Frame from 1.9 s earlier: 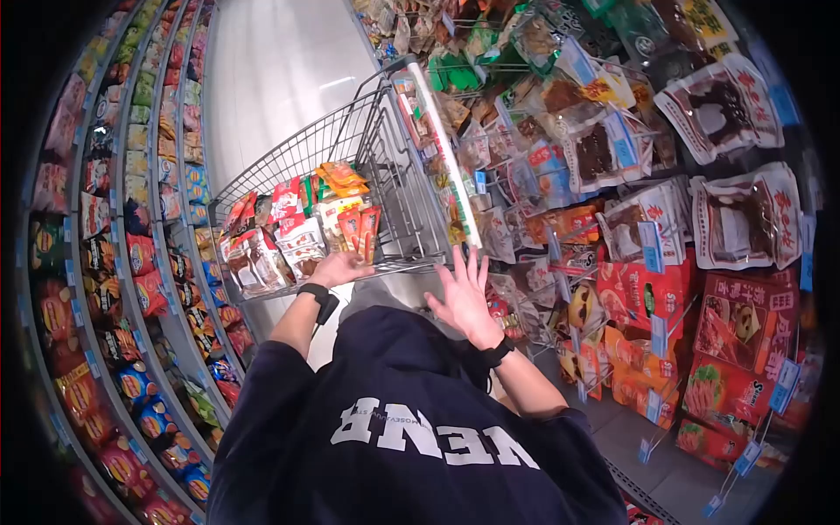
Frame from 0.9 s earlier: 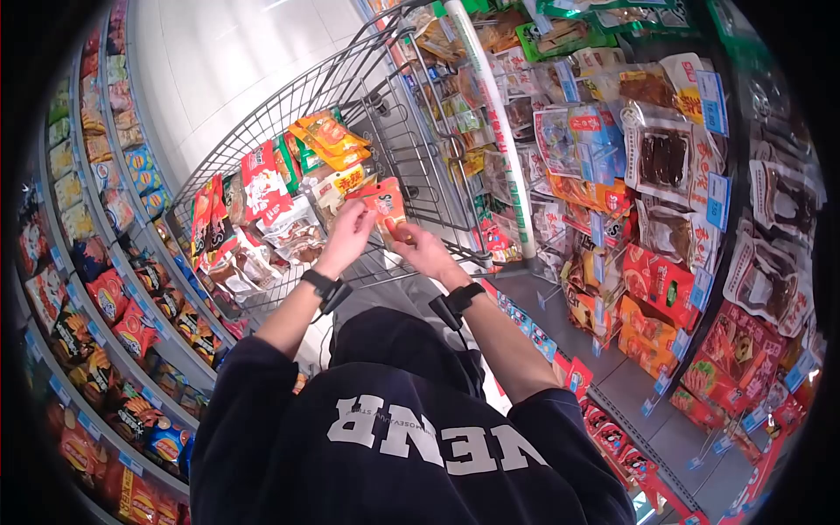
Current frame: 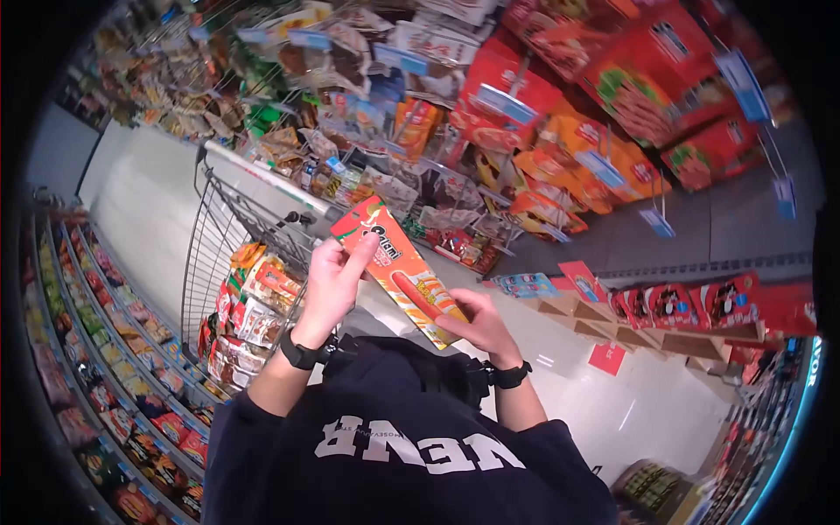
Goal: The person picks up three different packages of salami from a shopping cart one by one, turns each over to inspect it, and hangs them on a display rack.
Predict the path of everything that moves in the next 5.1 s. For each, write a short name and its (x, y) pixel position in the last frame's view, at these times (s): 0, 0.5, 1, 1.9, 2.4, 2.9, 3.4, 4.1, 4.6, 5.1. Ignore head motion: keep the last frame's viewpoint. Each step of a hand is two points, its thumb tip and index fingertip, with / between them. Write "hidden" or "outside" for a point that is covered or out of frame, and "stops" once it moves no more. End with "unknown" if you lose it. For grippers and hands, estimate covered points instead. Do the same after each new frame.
slim orange salami stick pack: (400, 272) (578, 304) (560, 256) (551, 184) (578, 204) (572, 200) (558, 195) (554, 194) (562, 204) (569, 247)
left hand: (370, 235)/(375, 239) (564, 265)/(565, 259) (540, 241)/(540, 221) (520, 196)/(518, 193) (574, 225)/(563, 191) (562, 218)/(555, 199) (554, 218)/(550, 201) (549, 220)/(551, 208) (554, 221)/(555, 212) (554, 237)/(566, 229)
right hand: (435, 316)/(435, 305) (580, 350)/(573, 332) (592, 297)/(578, 284) (579, 258)/(584, 243) (576, 286)/(587, 258) (573, 301)/(586, 261) (566, 276)/(567, 253) (554, 283)/(567, 256) (557, 276)/(563, 255) (567, 267)/(571, 248)

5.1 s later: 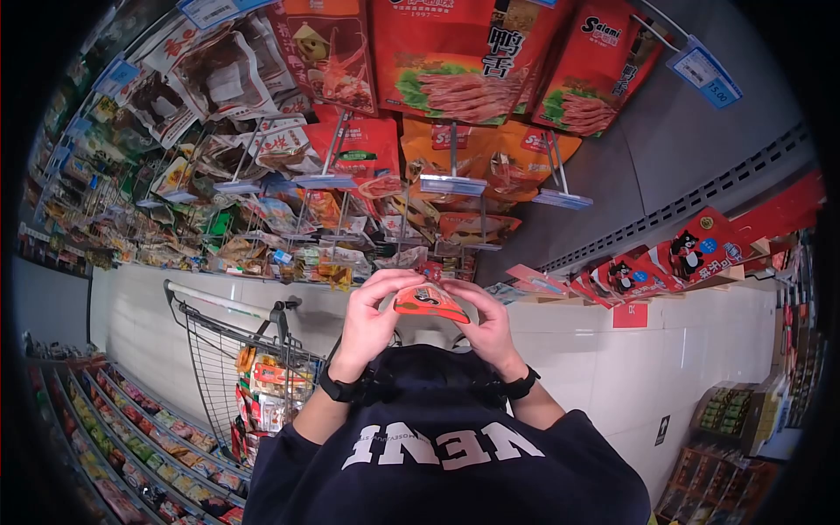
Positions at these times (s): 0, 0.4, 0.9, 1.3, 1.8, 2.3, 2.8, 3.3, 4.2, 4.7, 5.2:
slim orange salami stick pack: (429, 298) (436, 289) (438, 298) (449, 277) (439, 287) (453, 295) (549, 261) hidden hidden hidden hidden
left hand: (410, 294)/(421, 279) (414, 298)/(425, 287) (412, 288)/(418, 264) (414, 290)/(428, 283) (410, 287)/(426, 285) (443, 320)/(440, 291) (506, 324)/(519, 294) unknown
right hand: (450, 310)/(448, 289) (460, 305)/(454, 294) (457, 304)/(453, 289) (465, 293)/(457, 293) (465, 297)/(457, 286) (475, 304)/(470, 293) (551, 332)/(556, 298) unknown

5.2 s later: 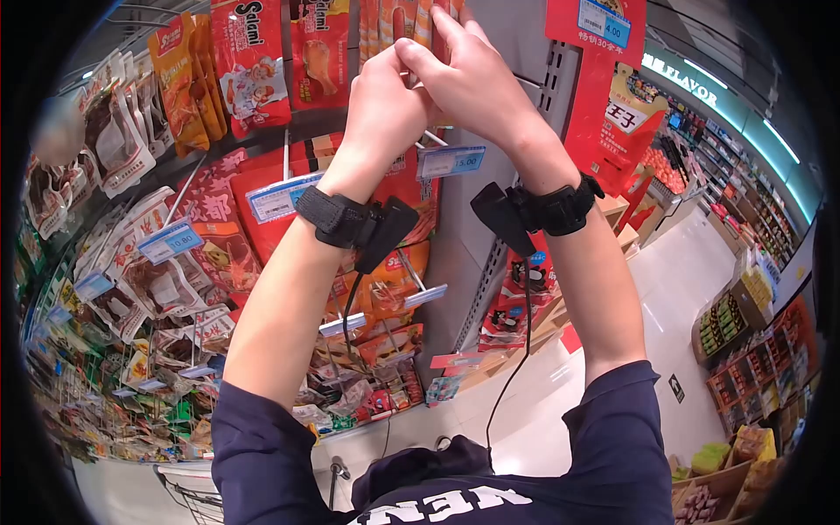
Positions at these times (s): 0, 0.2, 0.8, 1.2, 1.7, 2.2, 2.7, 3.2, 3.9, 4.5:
left hand: (434, 83)/(432, 68) (436, 90)/(430, 69) (429, 317)/(426, 297) (382, 451)/(372, 445) outside outside outside outside outside outside
right hand: (408, 46)/(437, 17) (411, 61)/(437, 20) (460, 368)/(431, 319) (407, 439)/(395, 434) outside outside outside outside outside outside

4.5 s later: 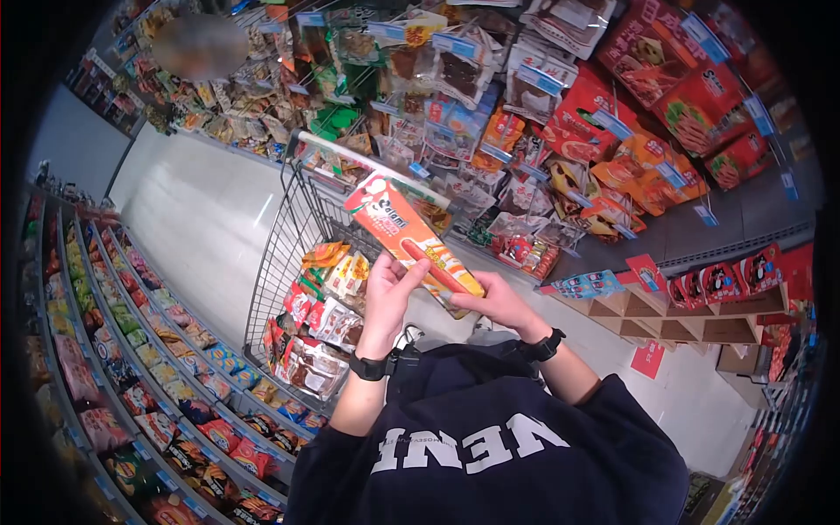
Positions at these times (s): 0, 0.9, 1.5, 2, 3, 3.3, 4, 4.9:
slim orange salami stick pack: (413, 244) (631, 288) (633, 263) (631, 236) (634, 235) (626, 241) (639, 232) (633, 232)
left hand: (424, 260)/(417, 251) (677, 302)/(675, 290) (678, 271)/(679, 263) (657, 230)/(653, 221) (685, 249)/(682, 235) (681, 258)/(680, 249) (679, 236)/(679, 248) (684, 256)/(679, 244)
right hand: (454, 292)/(446, 285) (686, 336)/(677, 327) (683, 313)/(677, 298) (677, 282)/(675, 272) (685, 309)/(695, 272) (674, 301)/(675, 276) (681, 290)/(675, 278) (676, 295)/(684, 277)

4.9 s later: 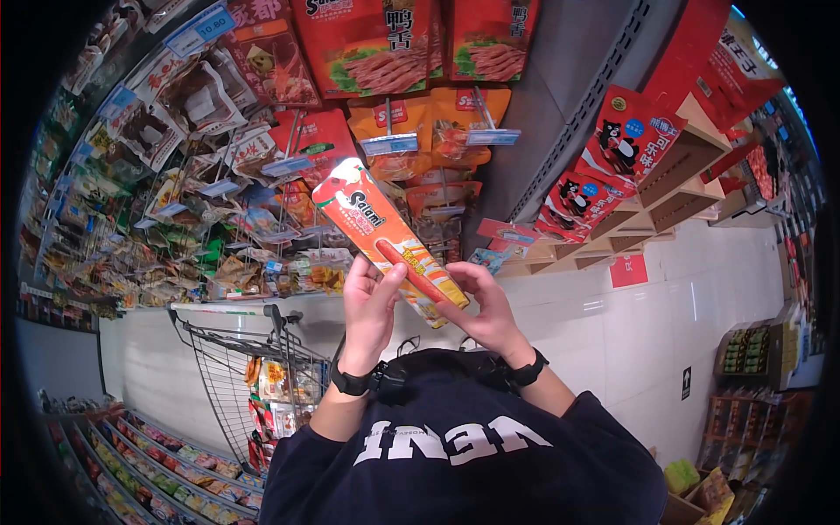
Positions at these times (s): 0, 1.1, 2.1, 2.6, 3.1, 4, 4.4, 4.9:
slim orange salami stick pack: (391, 241) (437, 241) (400, 271) (429, 190) (488, 11) hidden hidden hidden
left hand: (396, 264)/(389, 249) (423, 280)/(416, 238) (361, 253)/(401, 270) (402, 224)/(411, 201) outside unknown
right hand: (439, 306)/(447, 270) (448, 286)/(456, 270) (434, 290)/(421, 260) (488, 238)/(485, 223) unknown

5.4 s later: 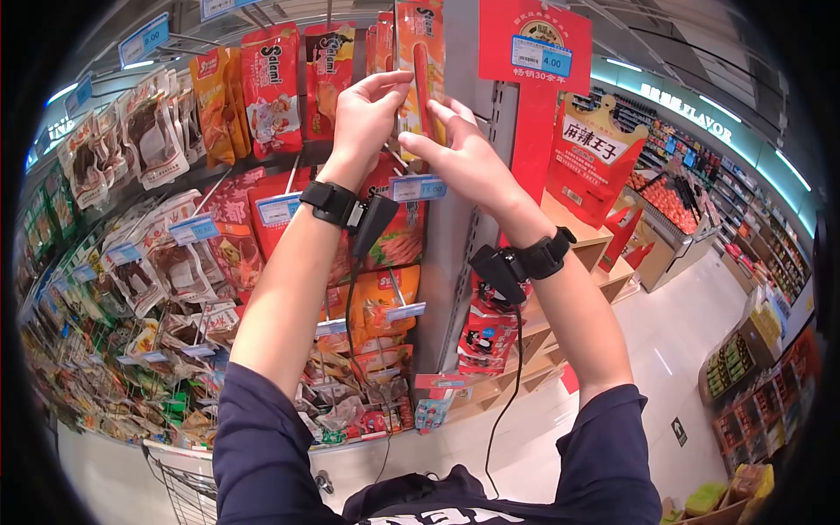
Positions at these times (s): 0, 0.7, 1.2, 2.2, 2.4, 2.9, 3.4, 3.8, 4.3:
slim orange salami stick pack: (420, 81) (407, 107) stops
left hand: (407, 86)/(409, 76) (358, 356)/(359, 347) (325, 515)/(310, 501) outside outside outside outside outside outside
right hand: (406, 136)/(436, 102) (401, 393)/(382, 370) (338, 517)/(328, 508) outside outside outside outside outside outside

